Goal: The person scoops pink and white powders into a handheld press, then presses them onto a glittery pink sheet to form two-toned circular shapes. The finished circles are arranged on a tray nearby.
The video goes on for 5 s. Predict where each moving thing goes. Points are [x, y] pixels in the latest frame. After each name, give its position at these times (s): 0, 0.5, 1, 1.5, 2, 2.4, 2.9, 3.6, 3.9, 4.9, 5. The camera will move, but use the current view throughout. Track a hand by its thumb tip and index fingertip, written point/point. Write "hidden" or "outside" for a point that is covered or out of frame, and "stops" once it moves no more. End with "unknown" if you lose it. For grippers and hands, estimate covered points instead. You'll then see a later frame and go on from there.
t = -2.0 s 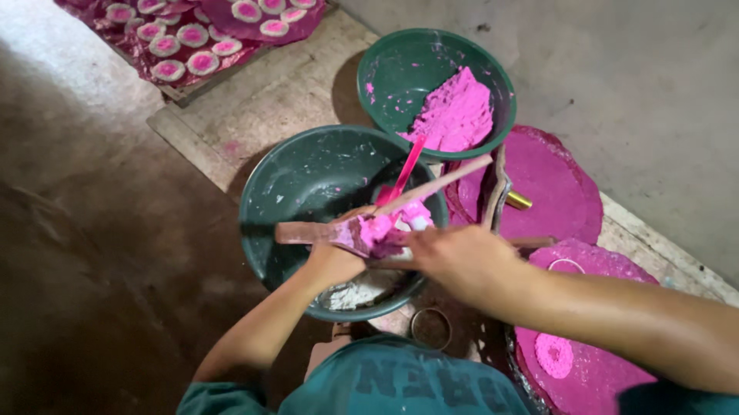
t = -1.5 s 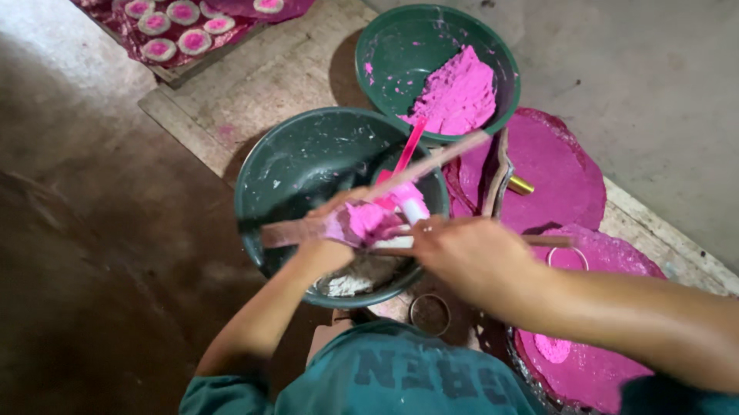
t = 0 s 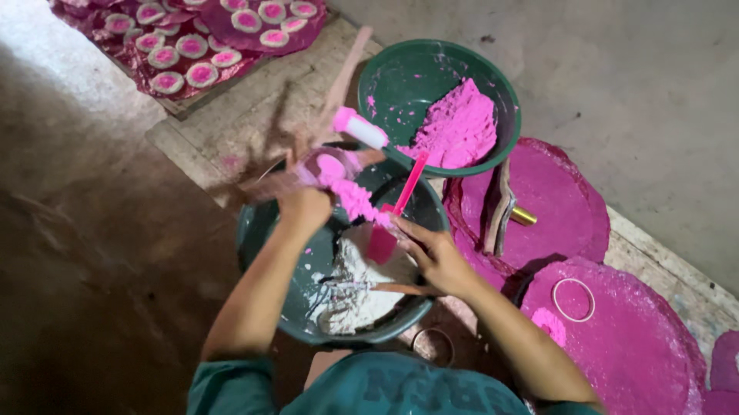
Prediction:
wooden hand press with brass nozzle: [323, 156] [439, 207] [525, 378] [676, 413] outside outside [646, 388] [615, 322] [624, 319] [736, 377] outside
wooden dough stick with pink residue: [398, 231] [467, 141] stops
glittery round pink sheet: [610, 340] [610, 340] [610, 340] [610, 340] [558, 314] [610, 327] [638, 330] stops
thin white ring: [574, 300] [574, 300] [574, 300] [574, 300] [574, 300] [574, 300] [574, 300] [574, 300] [574, 300] [568, 326] [569, 328]
left hand: [335, 179]/[307, 135] [408, 255]/[415, 250] [510, 398]/[535, 376] outside/[665, 395] [510, 282]/[508, 263] [554, 344]/[570, 330] [600, 279]/[641, 285] [550, 236]/[566, 248] [559, 245]/[577, 251] [558, 350]/[590, 296] [558, 352]/[590, 300]
right hand: [405, 247]/[395, 219] [514, 174]/[526, 115] outside outside outside outside outside [655, 354]/[629, 389] [664, 354]/[645, 367] outside/[715, 411] outside/[715, 414]

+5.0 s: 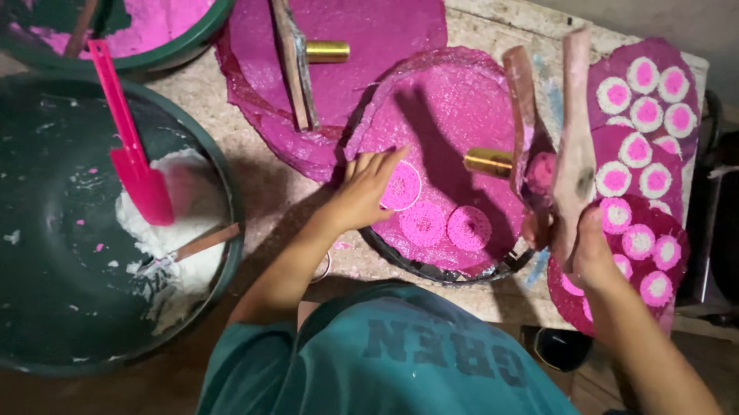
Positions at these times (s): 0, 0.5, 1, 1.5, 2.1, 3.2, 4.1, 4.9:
wooden hand press with brass nozzle: [552, 167] [572, 184] [554, 178] [449, 123] [431, 107] [452, 90] [592, 207] outside
thin white ring: [396, 186] [398, 185] [410, 143] [408, 142] [408, 142] [403, 140] [424, 92] [424, 92]
left hand: [392, 216]/[402, 147] [390, 216]/[406, 143] [415, 160]/[414, 99] [331, 32]/[367, 60] [328, 34]/[355, 55] [385, 82]/[394, 92] [501, 203]/[530, 103] [303, 406]/[311, 389]
right hand: [604, 213]/[531, 211] [619, 230]/[537, 213] [601, 224]/[533, 218] [487, 137]/[489, 183] [465, 124]/[475, 142] [485, 121]/[483, 139] [577, 277]/[544, 242] outside

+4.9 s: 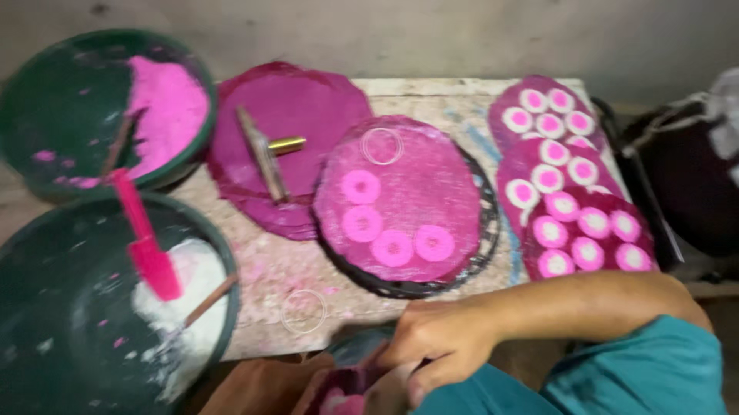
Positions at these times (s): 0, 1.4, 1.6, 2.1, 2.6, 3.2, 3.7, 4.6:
wooden hand press with brass nozzle: [352, 394] outside [0, 215] [20, 265] [21, 284] outside [36, 293] [69, 238]
wooden dough stick with pink residue: [122, 136] [190, 123] [188, 168] [214, 210] [243, 210] [199, 239] [244, 202] [168, 103]
left hand: [339, 364]/[343, 357] outside [26, 251]/[35, 248] [33, 268]/outside [55, 294]/[51, 276] [10, 277]/outside [81, 299]/[40, 268] [98, 308]/[124, 277]
right hand: [422, 407]/[404, 379] [144, 134]/[131, 111] [136, 188]/[109, 165] [143, 222]/[124, 226] [118, 260]/[98, 249] [106, 276]/[78, 258] [83, 285]/[75, 274] [23, 161]/[6, 122]

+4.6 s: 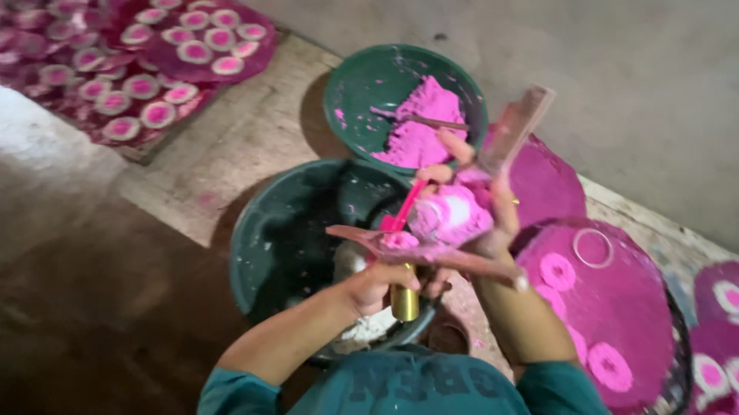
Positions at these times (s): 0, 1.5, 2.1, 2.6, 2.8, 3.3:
wooden hand press with brass nozzle: [445, 231] outside outside [703, 358] [636, 338] [606, 278]
glittery round pink sheet: [595, 317] [579, 308] [607, 321] [616, 311] [648, 313] [648, 313]
thin white ring: [592, 248] [592, 248] [592, 248] [570, 294] [590, 294] [590, 294]
left hand: [409, 286]/[432, 271] [507, 268]/[509, 253] [543, 312]/[555, 289] [575, 311]/[580, 281] [583, 238]/[636, 241] [533, 209]/[554, 219]
right hand: [515, 182]/[467, 134] outside outside/[696, 405] outside/[667, 384] [681, 375]/[622, 396] [645, 306]/[634, 349]

